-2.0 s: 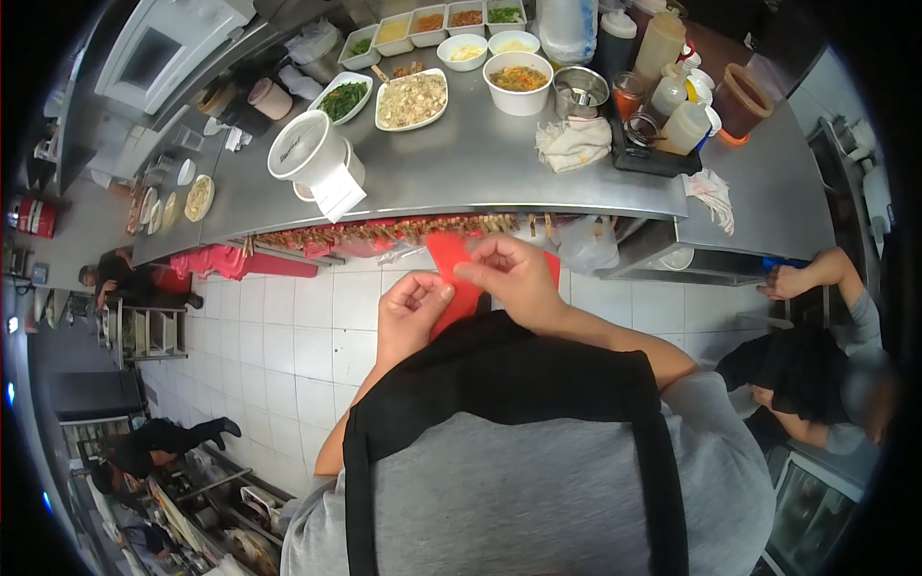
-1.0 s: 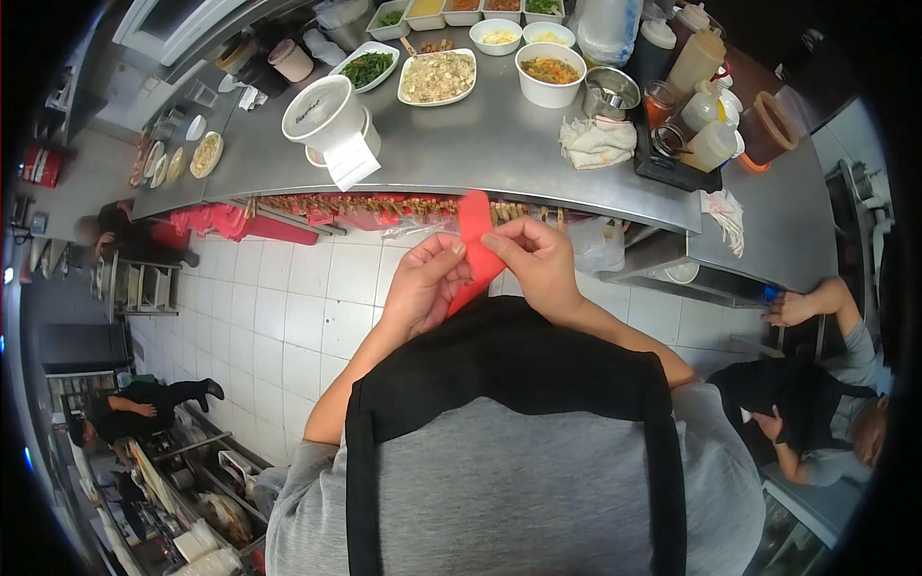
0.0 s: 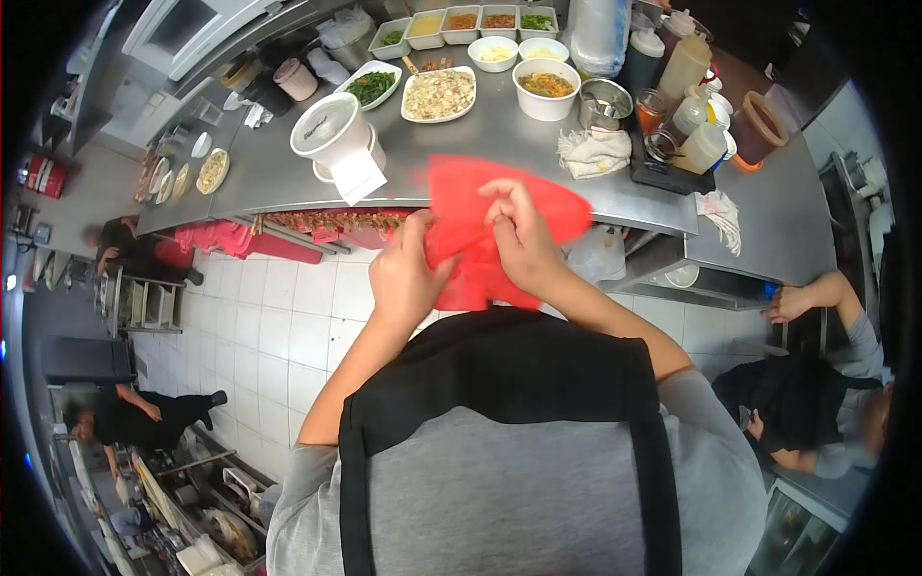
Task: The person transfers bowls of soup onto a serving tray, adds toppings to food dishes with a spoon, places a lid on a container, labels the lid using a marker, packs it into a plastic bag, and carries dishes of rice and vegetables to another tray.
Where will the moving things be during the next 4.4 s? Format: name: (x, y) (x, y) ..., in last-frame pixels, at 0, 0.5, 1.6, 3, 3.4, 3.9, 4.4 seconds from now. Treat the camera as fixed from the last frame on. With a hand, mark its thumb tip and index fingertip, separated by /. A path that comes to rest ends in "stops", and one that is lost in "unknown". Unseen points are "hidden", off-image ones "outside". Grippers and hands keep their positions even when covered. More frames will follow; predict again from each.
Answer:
red plastic bag: (475, 230) (451, 218) (426, 246) (464, 277) (440, 176) (204, 187) (267, 137)
stacked white takeout containers with receipt: (334, 135) (334, 135) (334, 135) (334, 135) (334, 135) (336, 131) (360, 136)
left hand: (447, 240)/(429, 219) (445, 265)/(431, 250) (397, 256)/(378, 231) (406, 278)/(394, 260) (339, 196)/(349, 176) (184, 251)/(162, 235) (236, 181)/(213, 159)
right hand: (486, 226)/(481, 196) (492, 214)/(495, 152) (436, 273)/(411, 238) (549, 276)/(527, 248) (551, 195)/(549, 159) (363, 134)/(374, 134) (378, 143)/(389, 145)

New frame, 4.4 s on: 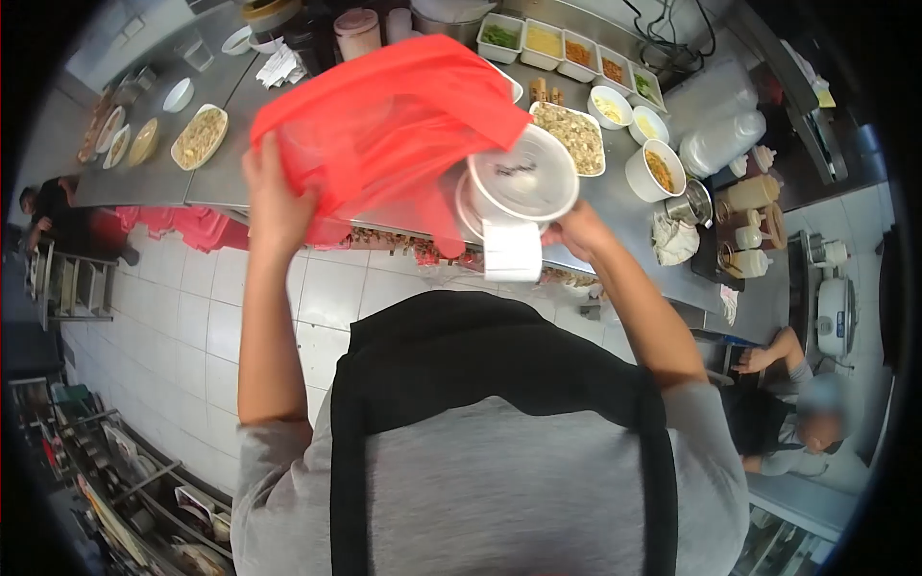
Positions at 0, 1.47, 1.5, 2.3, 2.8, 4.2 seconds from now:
red plastic bag: (386, 127) (422, 202) (422, 200) (422, 228) (450, 191) (835, 275)
stacked white takeout containers with receipt: (520, 179) (496, 147) (497, 147) (497, 147) (497, 147) hidden
left hand: (306, 182)/(268, 132) (421, 210)/(418, 134) (418, 211)/(415, 136) (416, 247)/(417, 185) (392, 90)/(416, 74) (375, 76)/(362, 22)
right hand: (539, 197)/(533, 193) (525, 193)/(535, 186) (532, 193)/(544, 179) (495, 247)/(480, 233) (563, 179)/(568, 159) unknown

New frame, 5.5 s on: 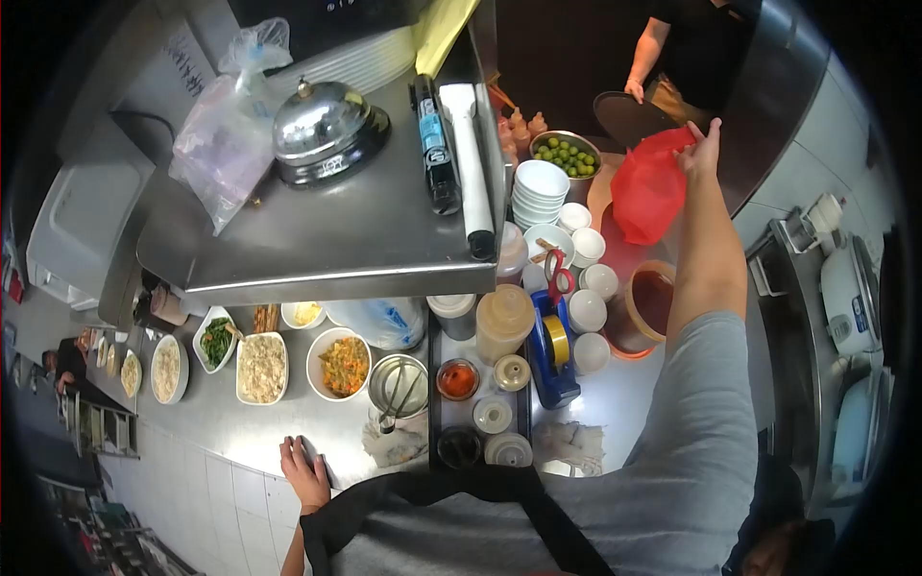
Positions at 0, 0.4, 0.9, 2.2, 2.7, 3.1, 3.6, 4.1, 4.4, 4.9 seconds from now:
red plastic bag: (648, 187) (570, 178) stops
large round white bowl of rice: (169, 369) (169, 369) (169, 369) (216, 416) stops
small metal spoon: hidden hidden hidden hidden hidden (259, 245) (178, 406) (187, 385) (272, 264) hidden
left hand: (317, 461)/(297, 439) (316, 460)/(293, 442) (200, 426)/(195, 427) (203, 448)/(199, 431) (204, 448)/(199, 430) (209, 448)/(203, 431) stops
right hand: (722, 117)/(689, 122) (727, 94)/(717, 101) unknown

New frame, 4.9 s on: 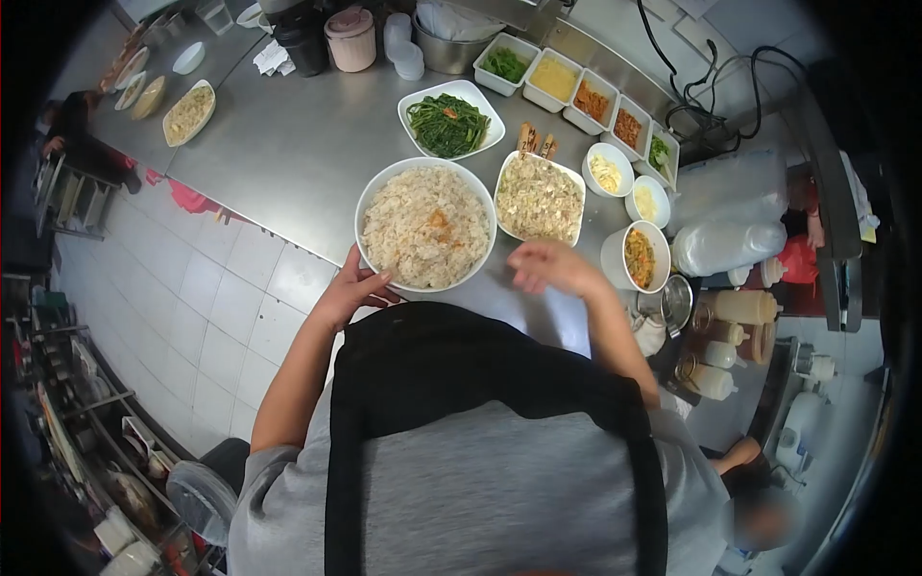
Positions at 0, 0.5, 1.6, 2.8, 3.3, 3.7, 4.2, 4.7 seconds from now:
large round white bowl of rice: (425, 225) (424, 226) (408, 177) stops
square white dish of green vegetables: (449, 121) (449, 121) (307, 140) (304, 139) (314, 135) stops
left hand: (387, 270)/(374, 240) (385, 116)/(384, 107) (272, 165)/(274, 158) (275, 177)/(253, 164) (277, 174)/(254, 159) (312, 369)/(306, 354) (296, 406)/(288, 399) unknown
right hand: (518, 255)/(512, 257) (468, 265)/(463, 257) (442, 232)/(433, 233) (472, 247)/(437, 253) (472, 238)/(443, 246) (466, 241)/(448, 258) (457, 245)/(439, 266) (464, 279)/(451, 276)

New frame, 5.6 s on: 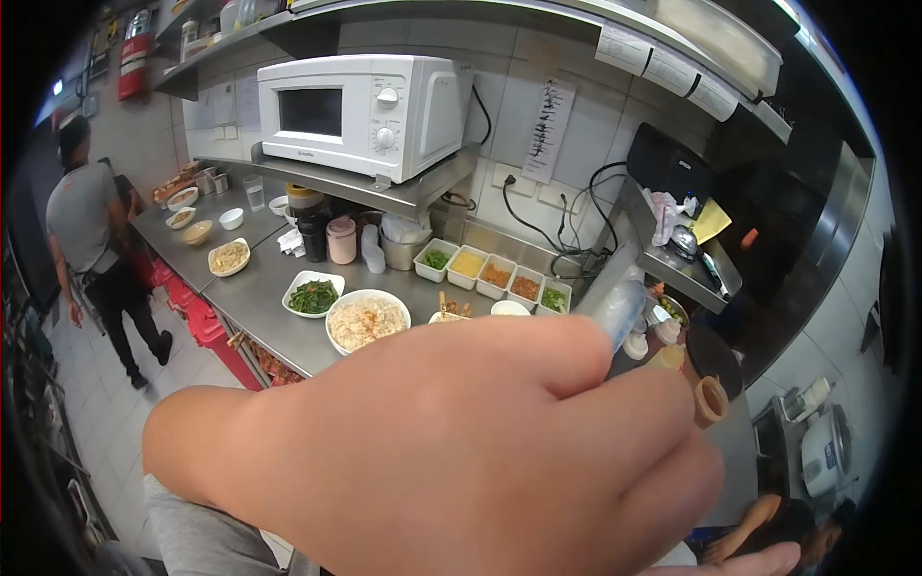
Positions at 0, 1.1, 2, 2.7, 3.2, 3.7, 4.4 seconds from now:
left hand: (647, 488)/(634, 495) (653, 483)/(636, 482) (357, 302)/(365, 287) (263, 421)/(263, 428) (283, 304)/(284, 302) (283, 304)/(273, 294) (292, 311)/(297, 309)
right hand: (492, 425)/(492, 421) (493, 424)/(492, 420) (493, 424)/(492, 422) (420, 380)/(422, 376) (407, 360)/(412, 363) (452, 306)/(451, 307) (376, 367)/(374, 370)

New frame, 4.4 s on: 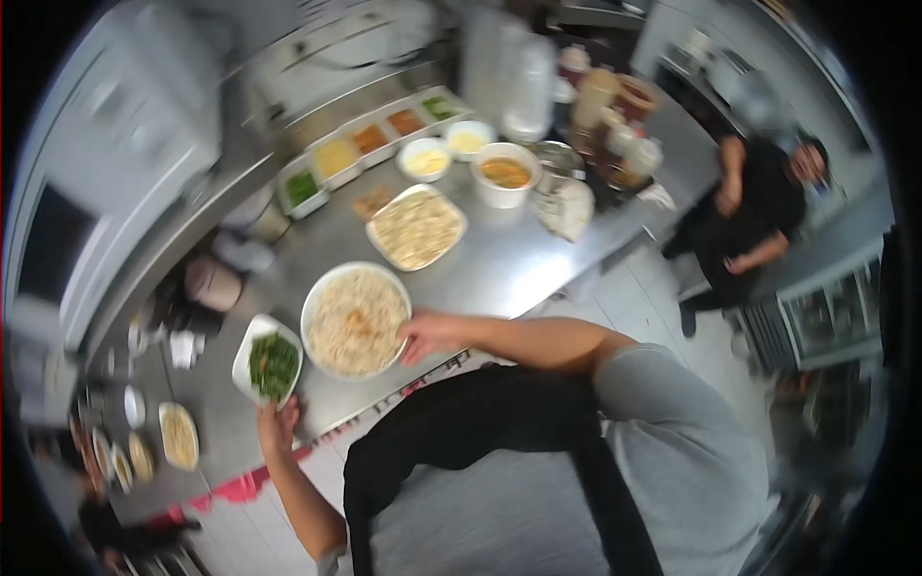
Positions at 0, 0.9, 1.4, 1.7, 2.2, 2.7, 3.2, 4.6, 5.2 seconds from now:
large round white bowl of rice: (356, 320) (703, 315) (737, 243) (737, 188) (660, 68) (606, 49) stops
square white dish of green vegetables: (269, 361) (601, 305) (697, 217) (699, 168) (659, 68) (590, 51) (591, 58) stops
left hand: (271, 396)/(268, 387) (610, 343)/(595, 319) (707, 220)/(695, 211) (710, 165)/(695, 160) (682, 72)/(667, 71) (601, 54)/(598, 54) (602, 55)/(589, 55) (679, 171)/(672, 156) (647, 368)/(635, 367)
right hand: (398, 334)/(392, 336) (714, 349)/(700, 331) (745, 273)/(734, 267) (746, 215)/(735, 211) (669, 83)/(660, 84) (612, 57)/(605, 61) (613, 74)/(612, 73) (684, 151)/(681, 153) (778, 92)/(772, 91)

